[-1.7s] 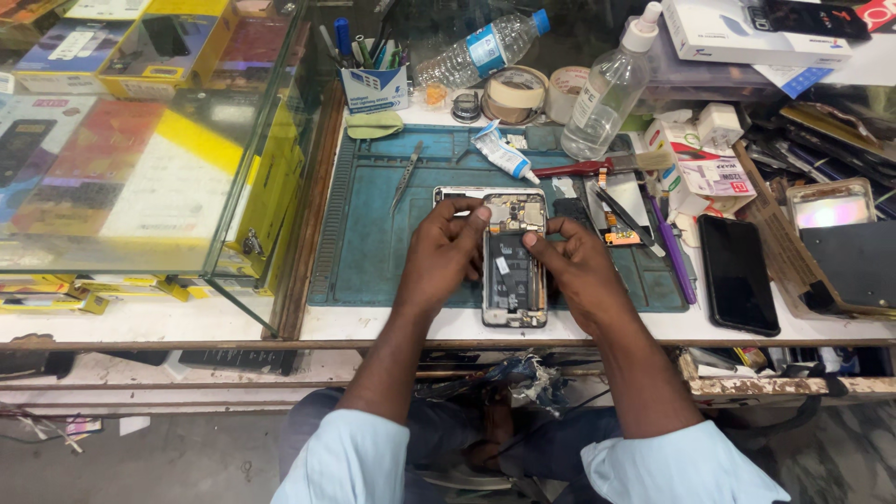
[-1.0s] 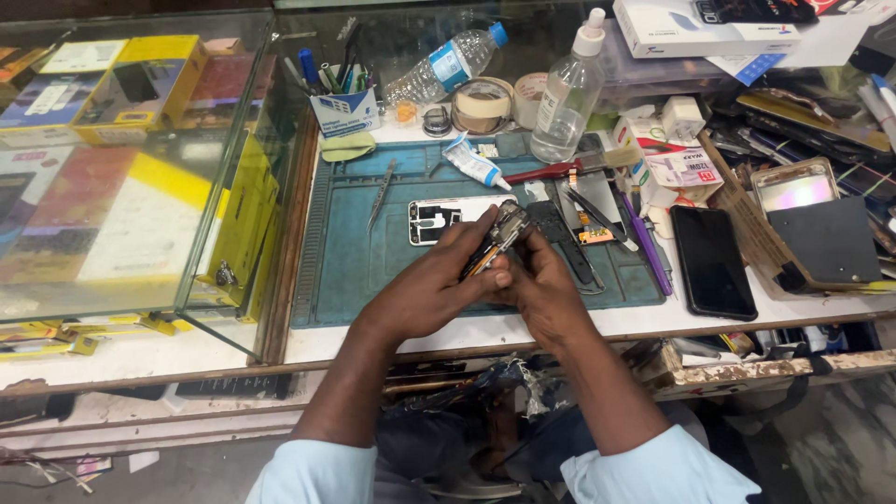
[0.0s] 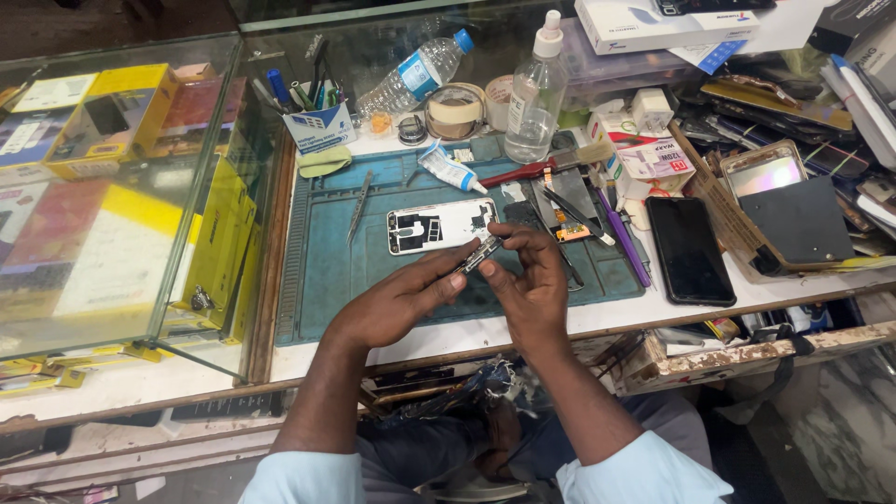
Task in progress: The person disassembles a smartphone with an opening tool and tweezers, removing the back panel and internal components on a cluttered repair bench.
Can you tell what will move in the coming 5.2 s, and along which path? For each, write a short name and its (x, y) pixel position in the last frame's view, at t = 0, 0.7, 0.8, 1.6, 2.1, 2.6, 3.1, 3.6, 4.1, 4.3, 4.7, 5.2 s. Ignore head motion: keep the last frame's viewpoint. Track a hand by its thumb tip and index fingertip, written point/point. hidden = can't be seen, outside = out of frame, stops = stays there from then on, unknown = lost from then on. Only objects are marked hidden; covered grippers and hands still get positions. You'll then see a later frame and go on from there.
phone chassis with battery and circuit board: (473, 259) (472, 268) (471, 268) (472, 268) (474, 268) (475, 269) (476, 270) (477, 271) (476, 270) (475, 271) (476, 273) (477, 279)
left hand: (461, 275)/(474, 245) (461, 286)/(474, 252) (460, 286)/(474, 253) (464, 287)/(476, 253) (460, 284)/(476, 256) (460, 282)/(478, 256) (462, 285)/(480, 258) stops
right hand: (484, 266)/(508, 243) (482, 274)/(511, 251) (482, 274)/(511, 251) (490, 272)/(512, 253) (480, 280)/(511, 257) (485, 278)/(511, 258) (486, 278)/(512, 261) (489, 278)/(513, 261) (488, 279)/(514, 261) (488, 276)/(513, 261) (502, 276)/(513, 262) (490, 280)/(519, 269)

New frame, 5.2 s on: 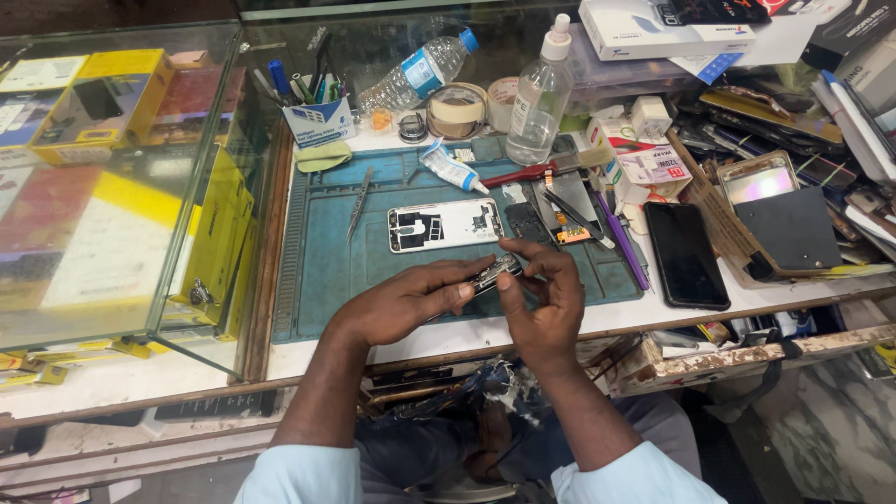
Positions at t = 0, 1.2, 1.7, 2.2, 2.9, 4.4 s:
phone chassis with battery and circuit board: (484, 277) (475, 279) stops
right hand: (498, 278)/(527, 269) (491, 286)/(527, 268) (490, 287)/(519, 258) (488, 286)/(518, 252) (482, 290)/(511, 254) (475, 285)/(513, 261)

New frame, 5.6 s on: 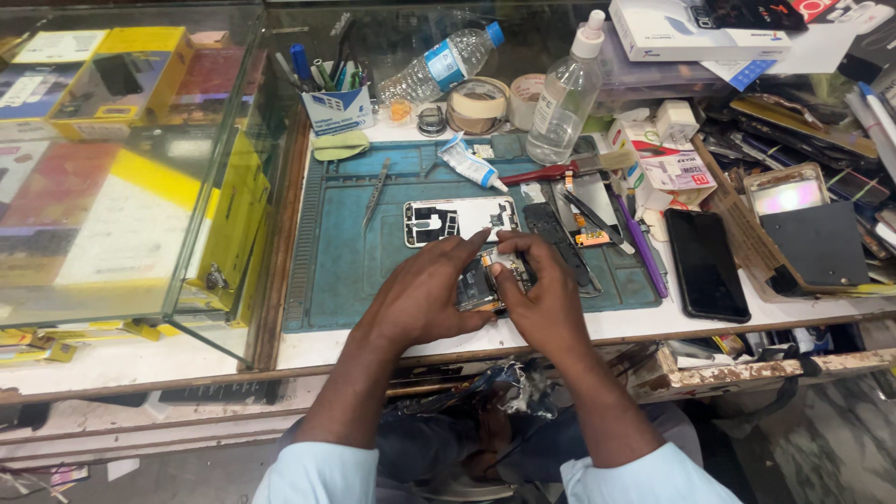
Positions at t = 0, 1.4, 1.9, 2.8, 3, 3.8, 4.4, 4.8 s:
phone chassis with battery and circuit board: (483, 283) (478, 288) (479, 290) (471, 262) stops
left hand: (485, 323)/(485, 226) (483, 331)/(477, 205) (481, 332)/(473, 208) (484, 296)/(484, 239) (485, 291)/(485, 237) (476, 289)/(481, 240) (473, 286)/(483, 241) (477, 288)/(490, 253)
right hand: (494, 266)/(504, 248) (493, 265)/(497, 257) (495, 270)/(496, 263) (507, 276)/(526, 224) (509, 276)/(525, 235) (499, 284)/(525, 246) (502, 283)/(517, 244) (521, 269)/(524, 251)

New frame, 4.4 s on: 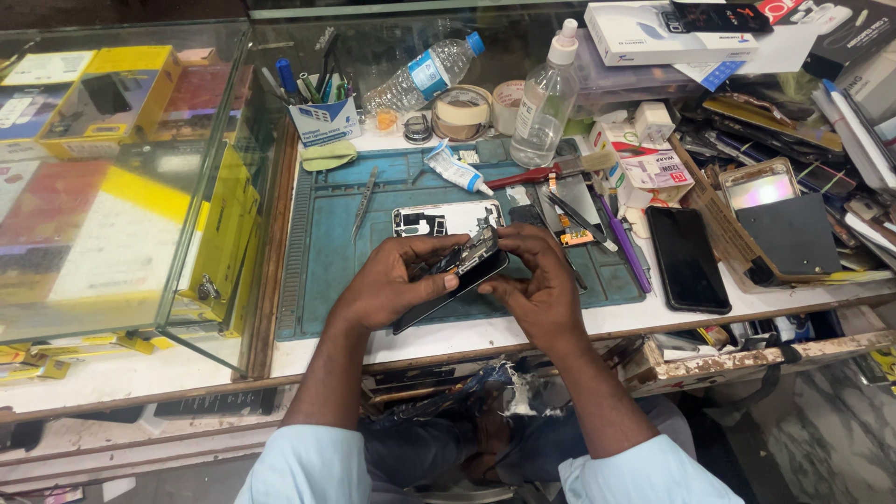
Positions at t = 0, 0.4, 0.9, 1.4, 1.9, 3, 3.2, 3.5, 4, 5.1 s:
phone chassis with battery and circuit board: (452, 262) (458, 264) (462, 263) (453, 267) (455, 269) (439, 255) (431, 245) (435, 238) (432, 227) (340, 233)
phone display panel with flex cable: (454, 291) (456, 294) (454, 292) (450, 295) (444, 298) (445, 301) (449, 292) (455, 289) (459, 285) (494, 265)
left hand: (459, 286)/(468, 243) (463, 289)/(475, 254) (463, 278)/(477, 256) (457, 289)/(472, 253) (456, 292)/(469, 254) (445, 286)/(455, 226) (438, 272)/(446, 208) (452, 274)/(446, 200) (442, 257)/(439, 204) (296, 208)/(355, 188)
right hand: (488, 283)/(500, 244) (506, 268)/(508, 250) (510, 269)/(507, 252) (508, 273)/(507, 252) (509, 273)/(507, 253) (507, 291)/(494, 273) (515, 288)/(502, 270) (519, 289)/(507, 266) (520, 284)/(513, 267) (549, 260)/(555, 254)

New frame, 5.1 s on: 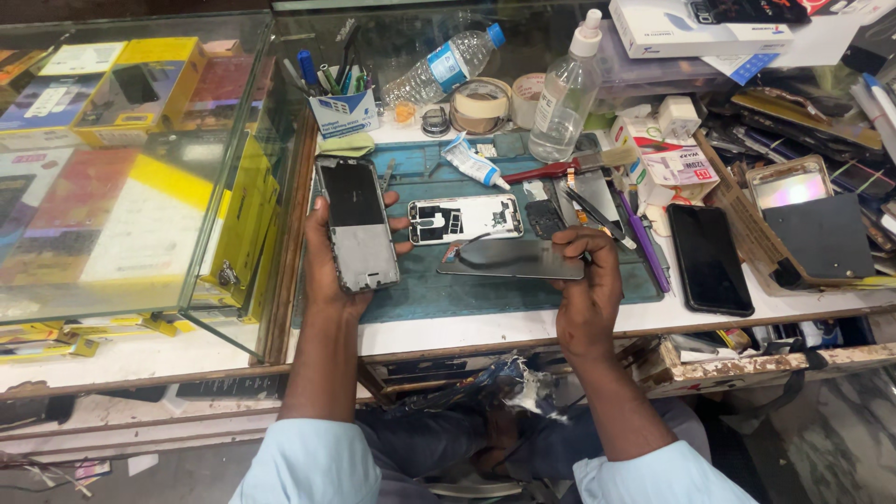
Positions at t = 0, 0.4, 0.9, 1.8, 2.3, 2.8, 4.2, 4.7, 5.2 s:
phone chassis with battery and circuit board: (357, 224) (375, 233) (382, 235) (381, 235) (381, 237) (381, 237) (353, 231) stops
phone display panel with flex cable: (510, 259) (503, 263) (503, 261) (505, 250) (503, 251) (517, 243) (410, 146) (395, 160) (401, 164)
left hand: (314, 198)/(372, 180) (340, 202)/(391, 194) (349, 203)/(400, 198) (352, 206)/(378, 201) (352, 206)/(405, 201) (352, 206)/(403, 201) (309, 209)/(348, 187) (308, 208)/(352, 189) (315, 204)/(355, 187)
right hand: (566, 255)/(572, 250) (556, 258)/(562, 254) (556, 257)/(562, 255) (541, 267)/(567, 260) (540, 266)/(565, 258) (546, 256)/(568, 245) (439, 165)/(441, 155) (407, 194)/(408, 177) (424, 256)/(432, 246)

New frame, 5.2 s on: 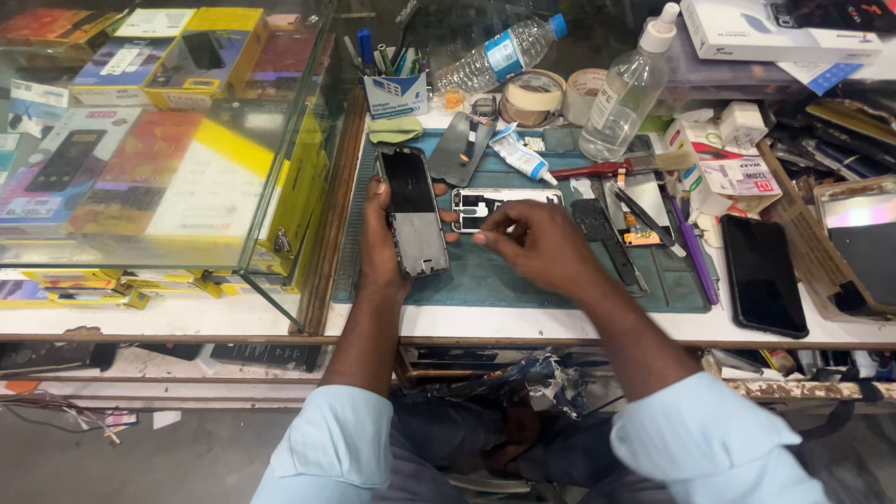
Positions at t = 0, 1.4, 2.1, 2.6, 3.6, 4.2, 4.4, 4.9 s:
phone chassis with battery and circuit board: (413, 211) (526, 230) (523, 259) (528, 258) (479, 245) (491, 239) (518, 254) (509, 256)
left hand: (377, 182)/(415, 170) (557, 254)/(512, 186) (520, 212)/(521, 225) (517, 209)/(516, 209) (449, 266)/(459, 237) (473, 259)/(464, 224) (468, 256)/(461, 215) (463, 244)/(459, 236)
right hand: (476, 245)/(485, 236) (559, 217)/(549, 227) (551, 231)/(538, 222) (546, 233)/(539, 217) (506, 266)/(495, 242) (504, 251)/(496, 226) (498, 240)/(487, 222) (490, 238)/(474, 218)

